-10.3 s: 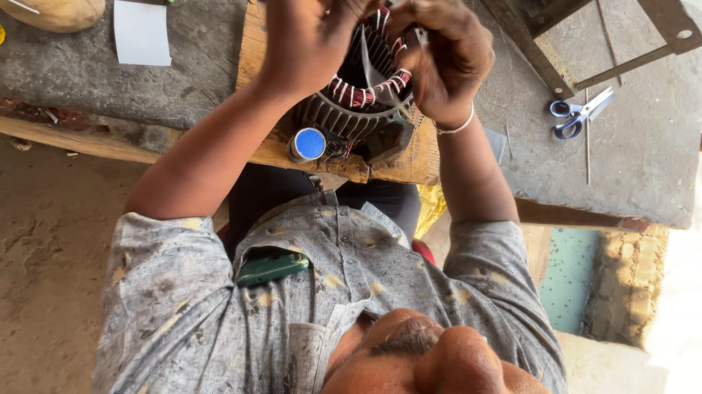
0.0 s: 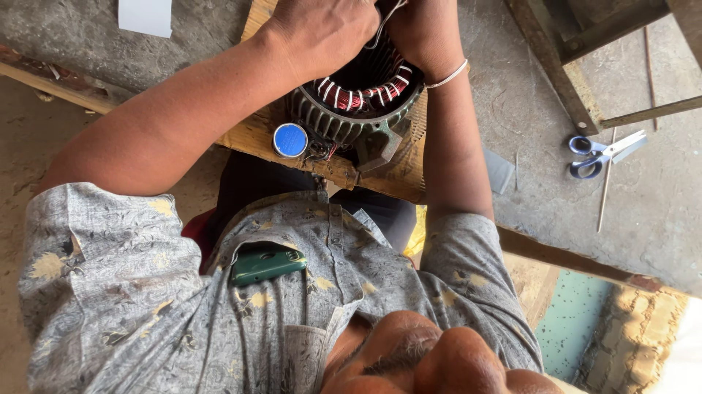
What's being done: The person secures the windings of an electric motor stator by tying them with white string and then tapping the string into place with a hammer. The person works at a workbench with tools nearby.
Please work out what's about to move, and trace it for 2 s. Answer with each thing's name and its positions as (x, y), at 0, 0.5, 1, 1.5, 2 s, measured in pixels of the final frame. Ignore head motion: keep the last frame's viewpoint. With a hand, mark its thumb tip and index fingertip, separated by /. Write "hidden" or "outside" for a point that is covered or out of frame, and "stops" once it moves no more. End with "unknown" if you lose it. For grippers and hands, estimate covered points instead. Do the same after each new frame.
electric motor stator: (353, 85) (353, 85) (353, 85) (358, 81) (370, 65)
white string: (384, 24) (344, 5) (368, 46) hidden hidden
left hand: (350, 16)/(338, 30) (356, 62)/(343, 64) (382, 123)/(382, 123) (374, 61)/(371, 51) (384, 78)/(385, 90)

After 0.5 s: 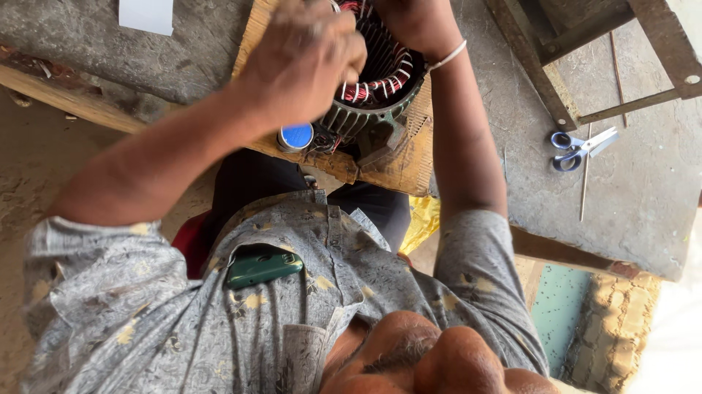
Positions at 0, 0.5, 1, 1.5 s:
white string: (336, 9) (363, 45) hidden hidden
left hand: (348, 64)/(335, 66) (377, 118)/(378, 119) (367, 62)/(363, 52) (375, 79)/(377, 90)

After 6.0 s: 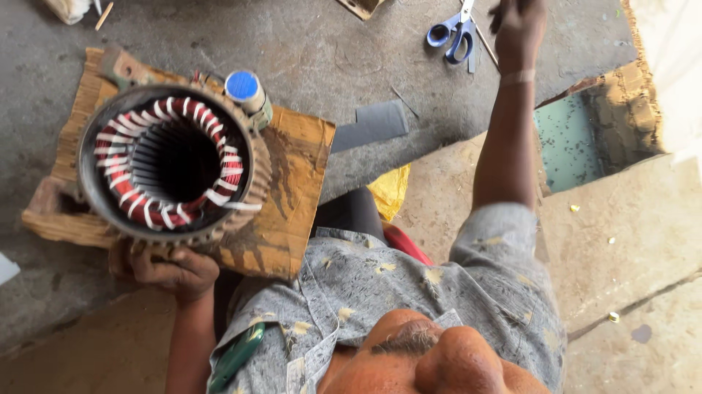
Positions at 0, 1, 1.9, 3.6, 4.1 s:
electric motor stator: (175, 164) (176, 175) (176, 175) hidden (89, 270)
white string: (233, 204) (233, 204) (233, 204) (233, 204) (236, 221)
brown cardboard sheet: (236, 202) (262, 222) (262, 222) hidden (134, 357)
long wooden stick: (486, 46) (333, 171) (309, 183) stops
left hand: (177, 247)/(139, 240) (413, 196)/(403, 189) (453, 174)/(450, 184) unknown

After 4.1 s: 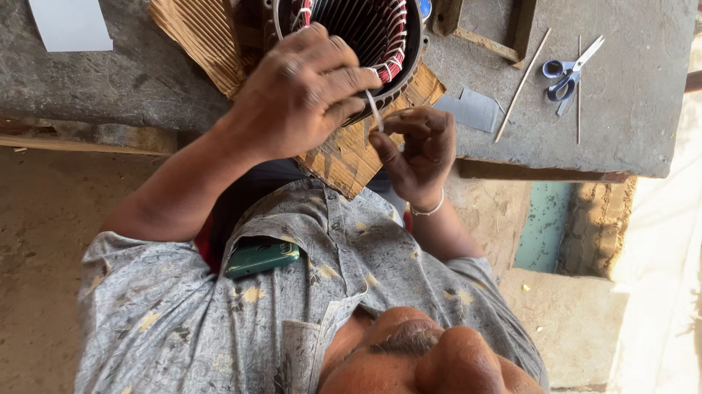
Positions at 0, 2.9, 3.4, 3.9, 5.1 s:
white string: (374, 109) (343, 100) (343, 100) (343, 100) hidden
green-handled mallet: hidden hidden (461, 160) (479, 152) (476, 72)
short wooden sliver: hidden hidden hidden (312, 53) (347, 65)
right hand: (378, 136)/(410, 116) (419, 141)/(428, 134) (435, 166)/(438, 124) (451, 144)/(460, 138) (453, 110)/(474, 73)

